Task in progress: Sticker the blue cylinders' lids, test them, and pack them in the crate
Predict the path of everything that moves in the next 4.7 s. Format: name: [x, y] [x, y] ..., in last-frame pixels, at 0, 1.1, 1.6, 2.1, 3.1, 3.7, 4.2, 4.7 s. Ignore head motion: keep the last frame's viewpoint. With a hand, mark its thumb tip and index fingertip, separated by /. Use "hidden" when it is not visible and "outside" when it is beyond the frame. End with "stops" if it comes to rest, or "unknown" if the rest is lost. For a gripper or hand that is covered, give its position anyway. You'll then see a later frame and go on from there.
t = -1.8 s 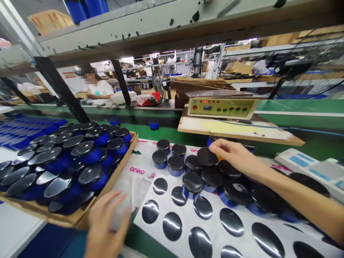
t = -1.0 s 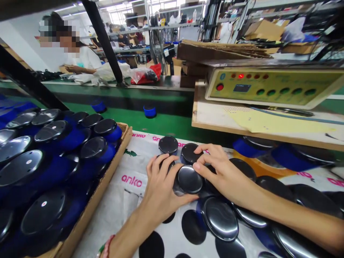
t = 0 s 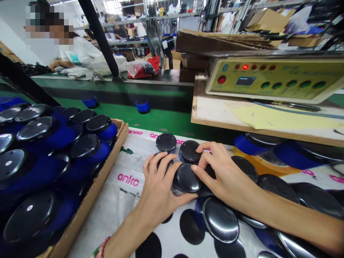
blue cylinder with black lid: [190, 151] [190, 151] [190, 150] outside outside outside outside [221, 246]
round black sticker: hidden hidden hidden outside outside outside outside [229, 249]
left hand: [196, 192]/[183, 166] outside [205, 157]/[198, 147] outside outside/[201, 255] outside/[202, 255] outside/[202, 256] outside/[169, 237]

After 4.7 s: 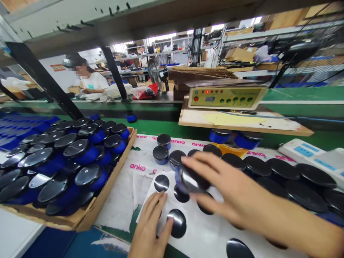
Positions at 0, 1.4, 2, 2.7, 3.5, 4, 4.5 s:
blue cylinder with black lid: [164, 141] [164, 141] [159, 131] [191, 226] stops
blue cylinder with black lid: [192, 179] [179, 143] stops
round black sticker: [195, 177] [179, 140] stops
round black sticker: [176, 223] [185, 176] [193, 174] [198, 228] [196, 229] stops
left hand: [168, 217]/[167, 193] [160, 147]/[159, 141] [164, 133]/[158, 125] outside/[187, 204] outside/[187, 204] outside/[187, 204] outside/[184, 205]
right hand: [192, 188]/[180, 159] [190, 173]/[203, 174] [199, 156]/[208, 167] [203, 207]/[206, 224] [200, 209]/[207, 225] [198, 211]/[209, 228] [196, 226]/[203, 212]

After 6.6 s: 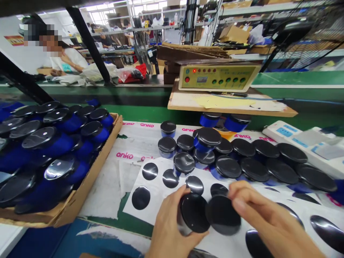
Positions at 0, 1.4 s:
round black sticker: [223, 214] [196, 211]
right hand: [227, 197]/[231, 212] [204, 198]/[212, 213]

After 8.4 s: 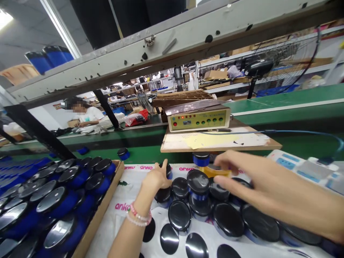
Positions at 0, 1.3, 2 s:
blue cylinder with black lid: [198, 183] [197, 186] [214, 182]
blue cylinder with black lid: [166, 171] [137, 151] [135, 152]
round black sticker: [198, 180] [198, 183] [215, 179]
left hand: [172, 180]/[166, 164] [143, 142]/[138, 143] [186, 205]/[179, 172]

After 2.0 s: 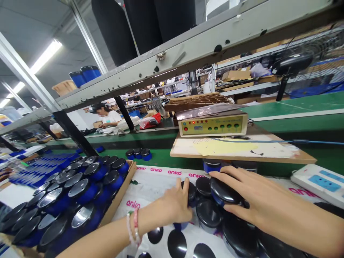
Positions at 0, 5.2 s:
left hand: [193, 212]/[188, 177] outside/[286, 235]
right hand: [227, 202]/[209, 174] [341, 240]/[294, 197]

